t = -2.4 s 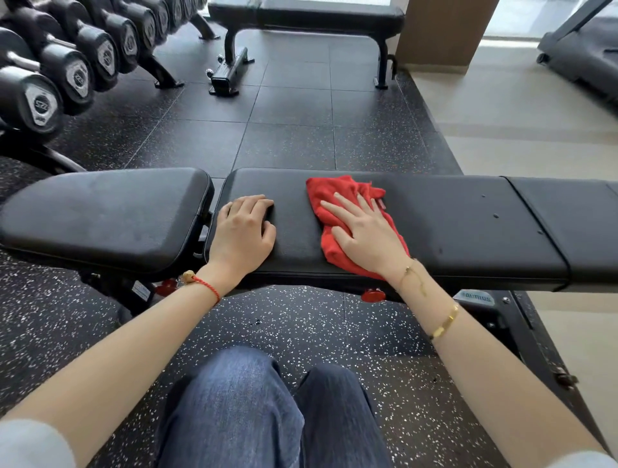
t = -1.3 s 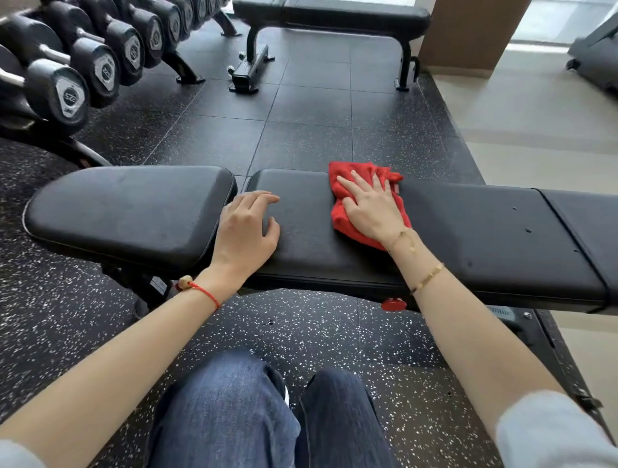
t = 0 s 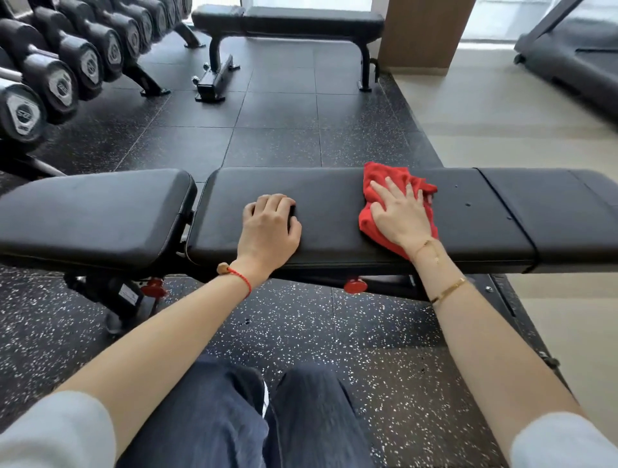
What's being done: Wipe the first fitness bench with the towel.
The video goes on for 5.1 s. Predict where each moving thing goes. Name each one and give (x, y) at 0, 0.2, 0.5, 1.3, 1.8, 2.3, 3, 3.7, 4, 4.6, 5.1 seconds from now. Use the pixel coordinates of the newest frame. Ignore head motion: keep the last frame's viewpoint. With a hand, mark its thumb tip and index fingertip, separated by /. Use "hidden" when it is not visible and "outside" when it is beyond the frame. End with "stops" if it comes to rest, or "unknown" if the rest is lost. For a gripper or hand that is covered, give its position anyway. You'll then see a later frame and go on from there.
red towel: (397, 207) (390, 218) (412, 208) (373, 205) (392, 220) (424, 227) (476, 232) (479, 221) (441, 199) (455, 201) (469, 201)
left hand: (292, 218)/(290, 207) (289, 219)/(291, 208) (289, 221)/(290, 208) (291, 223)/(289, 208) (291, 223)/(289, 208) (362, 219)/(357, 202) (389, 221)/(385, 207) stops
right hand: (375, 204)/(374, 181) (368, 215)/(362, 191) (393, 204)/(389, 183) (351, 197)/(351, 176) (378, 216)/(368, 193) (405, 224)/(395, 199) (459, 233)/(444, 207) (463, 216)/(448, 193) (422, 200)/(409, 179) (434, 200)/(424, 179) (450, 199)/(438, 178)

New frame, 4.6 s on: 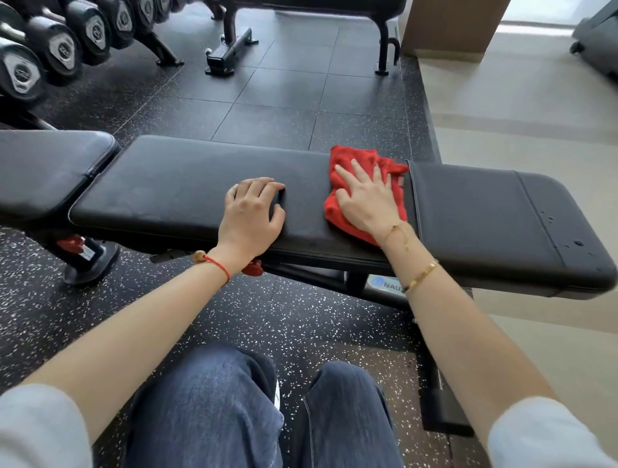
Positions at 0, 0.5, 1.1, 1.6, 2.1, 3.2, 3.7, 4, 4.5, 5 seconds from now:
red towel: (365, 193) (381, 195) (382, 200) (334, 221) (346, 201) (381, 196) (369, 221) (380, 184) (384, 215) (341, 211)
right hand: (339, 189)/(337, 166) (359, 189)/(354, 167) (365, 195)/(357, 171) (310, 221)/(306, 191) (321, 200)/(314, 173) (364, 190)/(356, 168) (352, 219)/(339, 191) (358, 175)/(354, 154) (367, 211)/(356, 182) (322, 210)/(309, 182)

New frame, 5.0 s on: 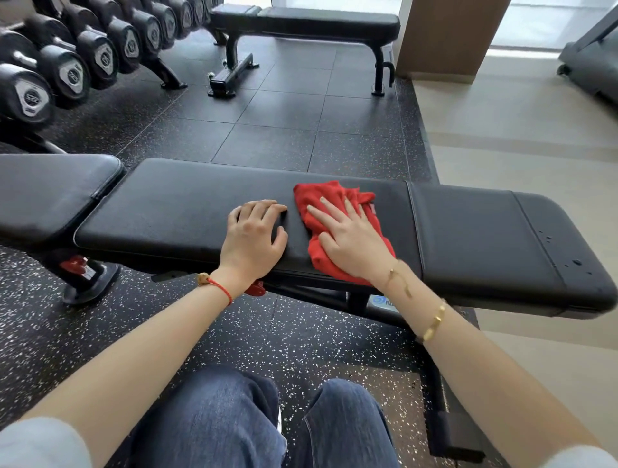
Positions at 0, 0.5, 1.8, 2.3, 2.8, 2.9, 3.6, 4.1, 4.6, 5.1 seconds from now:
red towel: (342, 232) (363, 203) (386, 210) (392, 243) (437, 223) (434, 243) (495, 272) (537, 259) (566, 260) (542, 237)
left hand: (278, 228)/(281, 211) (279, 228)/(281, 211) (279, 228)/(281, 210) (278, 228)/(280, 208) (334, 232)/(337, 214) (353, 237)/(356, 218) (424, 240)/(425, 218) (427, 244)/(424, 222) (425, 245)/(423, 224) (421, 244)/(424, 222)
right hand: (323, 231)/(310, 204) (340, 197)/(336, 176) (367, 203)/(365, 182) (376, 239)/(368, 211) (413, 217)/(410, 193) (413, 236)/(406, 209) (473, 260)/(474, 232) (509, 243)/(507, 219) (554, 238)/(555, 219) (519, 227)/(509, 202)

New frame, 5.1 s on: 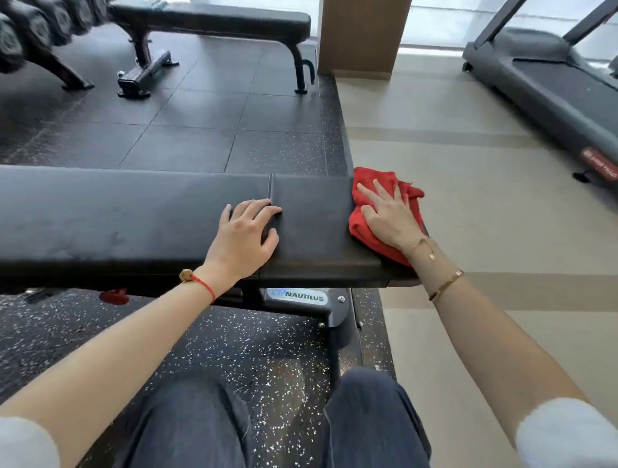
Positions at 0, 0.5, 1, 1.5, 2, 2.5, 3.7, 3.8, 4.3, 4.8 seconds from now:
red towel: (386, 214) (378, 224) (346, 234) (313, 218) (375, 202) (389, 214) (315, 221) (308, 205) (304, 234) (353, 239)
left hand: (272, 231)/(276, 210) (270, 231)/(276, 209) (262, 228)/(267, 209) (259, 227)/(259, 210) (258, 226)/(258, 209) (258, 228)/(259, 209) (206, 227)/(203, 207) (205, 227)/(202, 208) (206, 227)/(203, 209) (268, 222)/(266, 201)
right hand: (365, 207)/(359, 184) (361, 216)/(349, 193) (330, 232)/(314, 207) (292, 217)/(279, 192) (358, 194)/(352, 174) (372, 204)/(366, 182) (297, 215)/(282, 193) (288, 200)/(278, 179) (289, 229)/(272, 204) (336, 235)/(321, 209)

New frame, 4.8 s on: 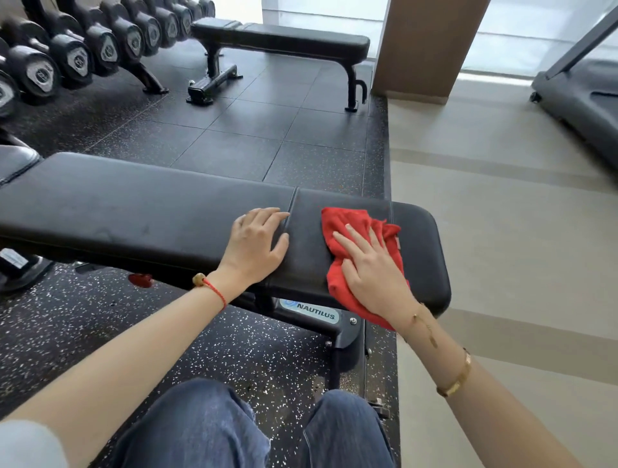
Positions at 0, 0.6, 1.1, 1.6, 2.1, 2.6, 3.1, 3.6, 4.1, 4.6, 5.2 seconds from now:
red towel: (364, 263) (409, 264) (382, 234) (369, 236) (318, 249) (321, 241) (385, 239) (412, 241) (369, 255) (369, 259) (358, 254)
left hand: (284, 234)/(285, 214) (292, 241)/(295, 222) (294, 242)/(295, 222) (254, 236)/(256, 218) (241, 235)/(245, 219) (245, 235)/(246, 221) (279, 239)/(283, 220) (298, 243)/(301, 224) stops
right hand: (348, 257)/(337, 228) (396, 253)/(387, 226) (361, 223)/(356, 202) (349, 225)/(341, 204) (303, 245)/(288, 220) (302, 236)/(291, 211) (367, 227)/(363, 206) (400, 228)/(393, 207) (348, 249)/(337, 225) (351, 251)/(381, 220) (348, 242)/(356, 234)

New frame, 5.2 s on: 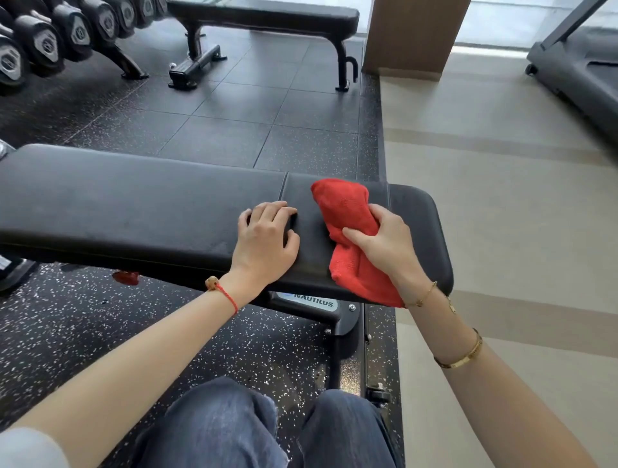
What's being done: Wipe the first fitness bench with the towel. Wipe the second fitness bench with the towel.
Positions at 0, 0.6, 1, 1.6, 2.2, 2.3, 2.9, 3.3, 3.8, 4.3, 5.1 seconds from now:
red towel: (355, 242) (375, 92) hidden hidden outside outside outside outside outside outside outside
left hand: (289, 232)/(292, 213) (231, 78)/(243, 65) unknown
right hand: (344, 230)/(352, 220) (356, 72)/(369, 71) unknown

